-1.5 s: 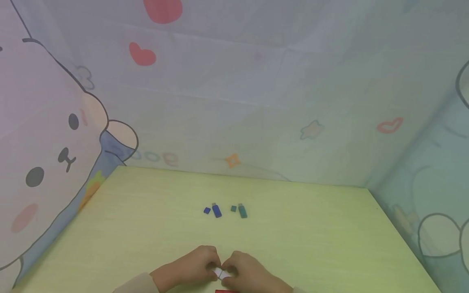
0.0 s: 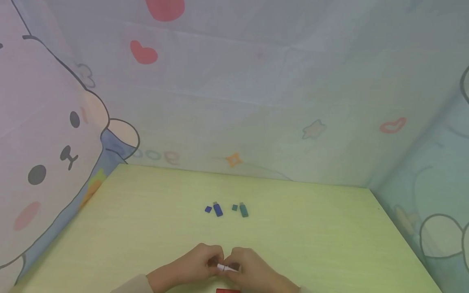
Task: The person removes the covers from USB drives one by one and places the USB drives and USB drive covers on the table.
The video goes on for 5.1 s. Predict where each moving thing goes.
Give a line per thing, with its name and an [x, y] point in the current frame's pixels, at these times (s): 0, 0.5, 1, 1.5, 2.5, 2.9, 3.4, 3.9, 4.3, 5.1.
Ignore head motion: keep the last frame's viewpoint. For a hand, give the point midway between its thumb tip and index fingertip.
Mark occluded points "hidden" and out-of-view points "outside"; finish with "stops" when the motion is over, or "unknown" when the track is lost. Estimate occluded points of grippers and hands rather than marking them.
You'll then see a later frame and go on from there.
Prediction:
white USB drive: [231, 269] [234, 272] [234, 274] [234, 274] [235, 273] [236, 273] [236, 272] [236, 270] [237, 262] [254, 232]
white USB cap: [221, 267] [224, 269] [224, 271] [224, 271] [225, 271] [226, 270] [227, 271] [225, 265] [226, 256] [233, 230]
left hand: [223, 263] [224, 265] [225, 266] [225, 267] [225, 266] [225, 266] [226, 265] [226, 261] [227, 252] [233, 229]
right hand: [219, 264] [224, 269] [225, 271] [226, 272] [225, 271] [226, 271] [227, 270] [226, 265] [230, 255] [248, 228]

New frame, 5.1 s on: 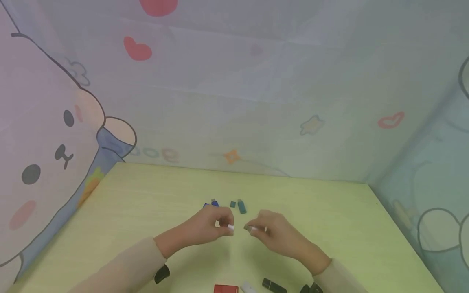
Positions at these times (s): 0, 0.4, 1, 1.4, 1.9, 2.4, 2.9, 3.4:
white USB drive: [252, 229] [260, 214] [264, 195] [267, 189] [267, 183] [267, 184] [267, 190] [267, 195]
white USB cap: [231, 227] [238, 209] [244, 186] [246, 179] [250, 175] [250, 178] [251, 188] [254, 196]
left hand: [231, 226] [237, 209] [244, 187] [246, 179] [249, 176] [250, 179] [250, 187] [254, 194]
right hand: [246, 225] [252, 210] [257, 192] [259, 185] [261, 179] [262, 180] [262, 186] [262, 192]

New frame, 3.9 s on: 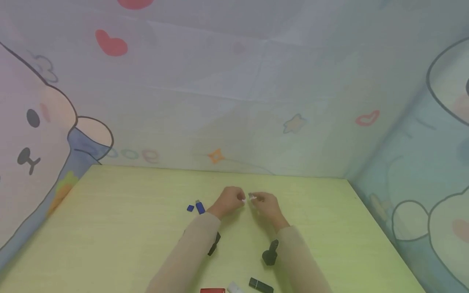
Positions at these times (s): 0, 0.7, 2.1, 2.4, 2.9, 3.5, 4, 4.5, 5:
white USB drive: [254, 198] [254, 202] [252, 204] [252, 204] [252, 204] [252, 204] [254, 207] stops
right hand: [250, 194] [250, 198] [250, 200] [250, 200] [250, 200] [249, 201] [251, 195] [252, 193] [252, 204]

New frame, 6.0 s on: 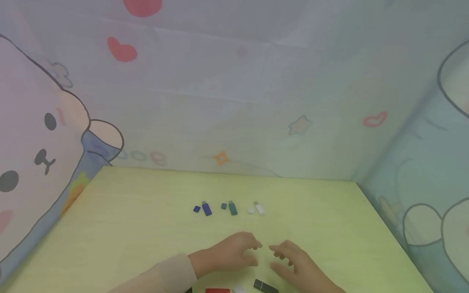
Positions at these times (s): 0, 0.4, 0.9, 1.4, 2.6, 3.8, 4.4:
black USB drive: [270, 289] [270, 289] [270, 289] [267, 287] [268, 284] [256, 269] [247, 275]
black USB cap: [258, 284] [258, 284] [258, 284] [261, 285] [260, 280] [245, 265] [235, 272]
left hand: [257, 248] [259, 262] [260, 272] [259, 273] [256, 276] [246, 262] [237, 269]
right hand: [265, 249] [262, 260] [262, 269] [263, 274] [259, 279] [244, 265] [234, 272]

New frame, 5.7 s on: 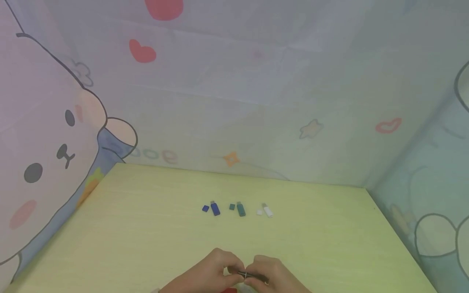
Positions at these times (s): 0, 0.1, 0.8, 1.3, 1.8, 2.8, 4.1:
black USB drive: [255, 276] [255, 275] [255, 274] [253, 269] [253, 258] [246, 235] [242, 212]
black USB cap: [240, 273] [240, 272] [236, 269] [234, 265] [229, 259] [222, 238] [220, 217]
left hand: [245, 269] [244, 269] [241, 265] [240, 262] [234, 254] [226, 235] [223, 216]
right hand: [240, 272] [240, 271] [239, 267] [239, 264] [240, 254] [234, 233] [233, 209]

